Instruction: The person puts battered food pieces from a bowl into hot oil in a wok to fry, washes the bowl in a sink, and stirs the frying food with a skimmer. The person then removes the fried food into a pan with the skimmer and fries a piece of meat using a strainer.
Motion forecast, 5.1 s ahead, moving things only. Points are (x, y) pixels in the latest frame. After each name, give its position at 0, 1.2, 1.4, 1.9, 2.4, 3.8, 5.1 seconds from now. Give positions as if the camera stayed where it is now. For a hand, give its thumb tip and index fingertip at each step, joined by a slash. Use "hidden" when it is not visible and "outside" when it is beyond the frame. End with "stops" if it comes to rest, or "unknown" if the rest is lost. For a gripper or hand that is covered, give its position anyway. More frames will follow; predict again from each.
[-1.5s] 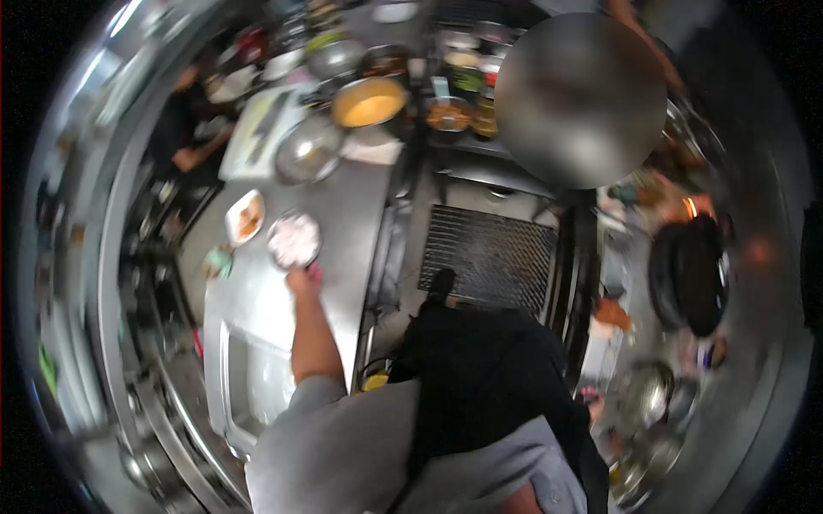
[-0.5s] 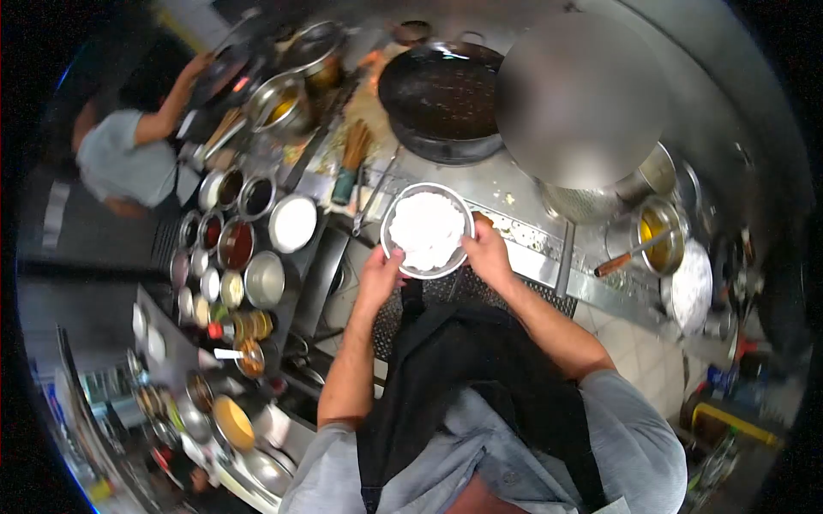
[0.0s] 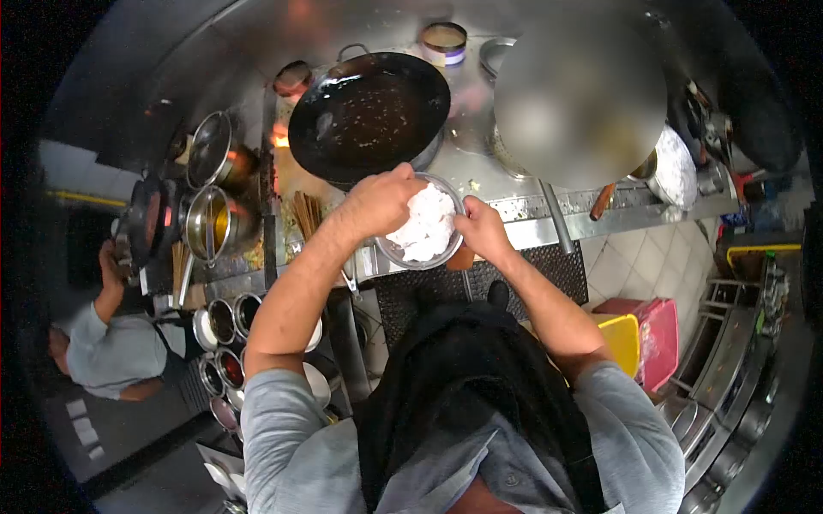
small steel bowl: (422, 222) (453, 198) (453, 201) (456, 200) (465, 197) (458, 189) (466, 185)
left hand: (402, 202)/(420, 191) (346, 133)/(346, 127) (428, 188)/(440, 177) (403, 157)/(400, 144) (390, 131)/(392, 124) (317, 122)/(313, 117) (391, 121)/(395, 115)
right hand: (457, 218)/(465, 222) (487, 208)/(491, 216) (485, 207)/(491, 215) (491, 206)/(495, 213) (498, 207)/(503, 215) (492, 200)/(494, 206) (501, 195)/(506, 204)

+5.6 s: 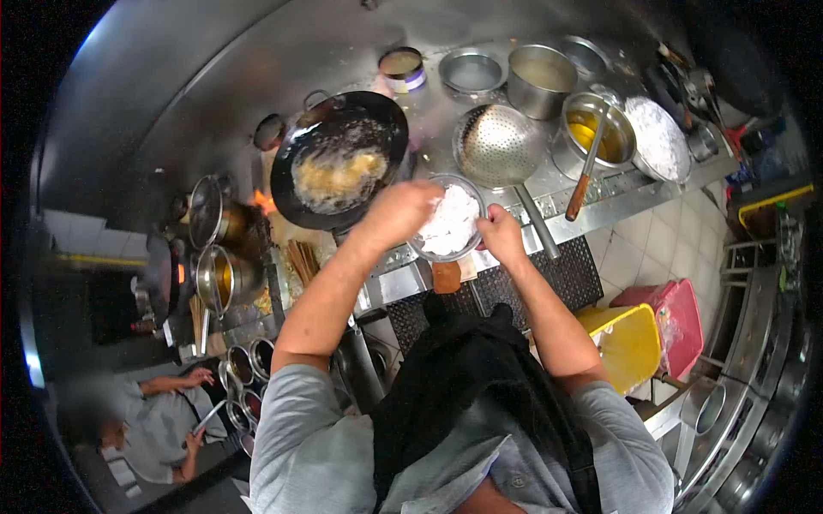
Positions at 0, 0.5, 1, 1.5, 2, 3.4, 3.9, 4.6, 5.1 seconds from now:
small steel bowl: (445, 217) (430, 220) (423, 215) (422, 213) (432, 207) (413, 210) (457, 216) (447, 209) (429, 201)
battered food piece: hidden hidden hidden hidden hidden (363, 166) (365, 129) hidden hidden
left hand: (426, 204)/(435, 194) (381, 203)/(381, 188) (365, 201)/(366, 195) (417, 213)/(410, 202) (330, 155)/(333, 146) (360, 165)/(359, 164) (331, 117)/(325, 110) (438, 243)/(434, 224) (322, 201)/(319, 197)
right hand: (479, 221)/(487, 227) (465, 220)/(473, 227) (458, 216)/(466, 224) (455, 215)/(458, 220) (467, 213)/(472, 221) (448, 214)/(454, 220) (490, 227)/(489, 230) (481, 214)/(484, 220) (465, 210)/(468, 216)

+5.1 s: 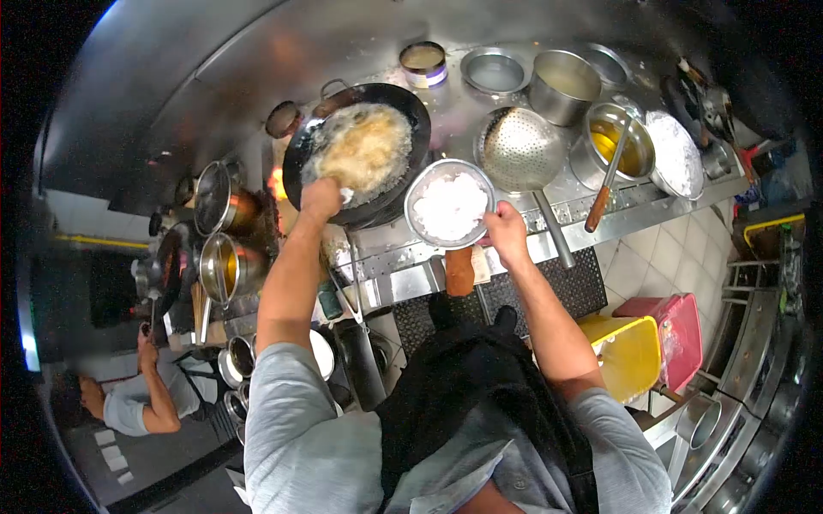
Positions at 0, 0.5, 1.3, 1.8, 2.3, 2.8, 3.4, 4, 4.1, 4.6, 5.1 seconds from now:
small steel bowl: (450, 203) (439, 200) (446, 197) (448, 202) (448, 200) (451, 196) (458, 219) (433, 221) (432, 217) (441, 225) (448, 220)
battered food piece: hidden hidden hidden hidden (437, 179) (344, 142) hidden hidden hidden hidden hidden
left hand: (337, 195)/(334, 191) (457, 218)/(446, 208) (305, 162)/(301, 164) (459, 190)/(451, 172) (437, 184)/(435, 170) (337, 132)/(336, 123) (453, 209)/(461, 197) (420, 215)/(429, 203) (418, 213)/(426, 197) (453, 240)/(445, 211) (439, 231)/(442, 206)
right hand: (486, 214)/(489, 221) (474, 210)/(479, 219) (480, 211)/(483, 217) (482, 215)/(487, 221) (479, 213)/(483, 220) (485, 210)/(489, 219) (489, 223)/(495, 226) (468, 220)/(476, 222) (468, 219)/(474, 220) (477, 221)/(482, 219) (484, 221)/(488, 219)

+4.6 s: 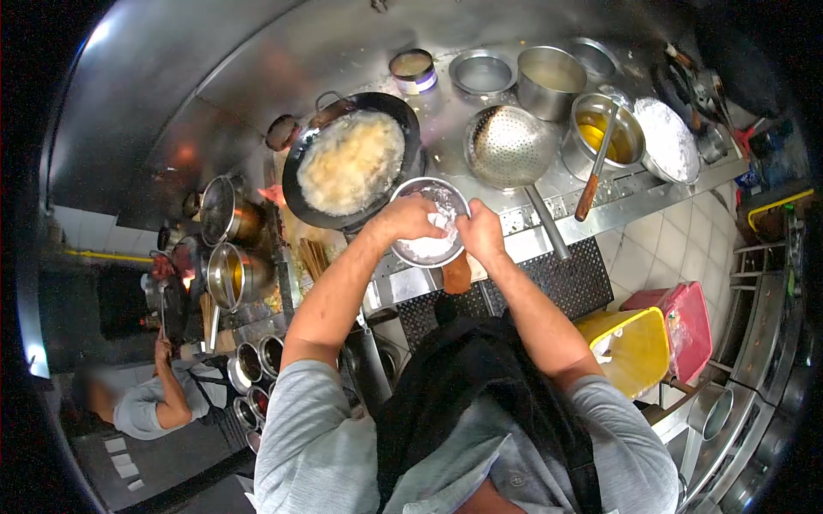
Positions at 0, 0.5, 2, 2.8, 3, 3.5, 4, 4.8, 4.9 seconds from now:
small steel bowl: (430, 222) (436, 217) (455, 209) (445, 209) (430, 204) (439, 204) (464, 208) (428, 208) (429, 206)
battered food piece: hidden hidden hidden (432, 189) (396, 173) (374, 153) hidden hidden hidden
left hand: (441, 236)/(434, 209) (425, 227)/(426, 203) (355, 187)/(358, 181) (432, 197)/(430, 183) (391, 173)/(387, 159) (370, 146)/(366, 137) (429, 161)/(431, 152) (356, 172)/(358, 158) (343, 161)/(347, 151)
right hand: (464, 216)/(469, 214) (471, 216)/(475, 214) (488, 214)/(493, 217) (478, 211)/(485, 213) (465, 205)/(471, 210) (473, 207)/(479, 211) (498, 213)/(505, 217) (464, 208)/(470, 213) (463, 206)/(469, 213)

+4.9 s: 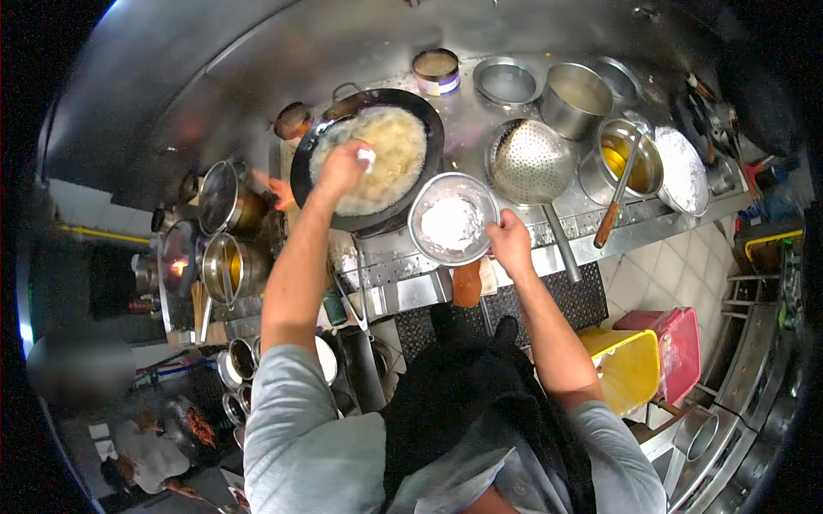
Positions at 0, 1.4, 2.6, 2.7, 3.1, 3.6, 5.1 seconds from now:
small steel bowl: (454, 218) hidden (483, 222) (487, 228) (477, 249) (525, 301) (642, 511)
left hand: (365, 161)/(369, 150) (405, 217)/(411, 203) (396, 164)/(400, 156) (450, 221)/(456, 209) (473, 265)/(476, 249) (351, 190)/(349, 178) outside

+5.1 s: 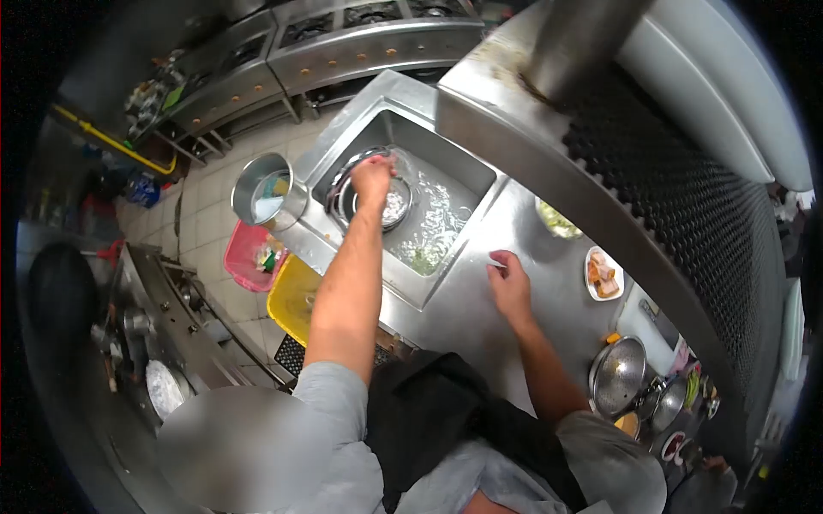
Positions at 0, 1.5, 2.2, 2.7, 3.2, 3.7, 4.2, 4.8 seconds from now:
small steel bowl: (378, 202) (406, 246) (406, 246) (406, 246) hidden hidden hidden hidden
left hand: (392, 154)/(393, 163) (326, 412)/(321, 401) (366, 477)/(379, 452) (390, 499)/(386, 488) (313, 500)/(296, 487) outside outside outside

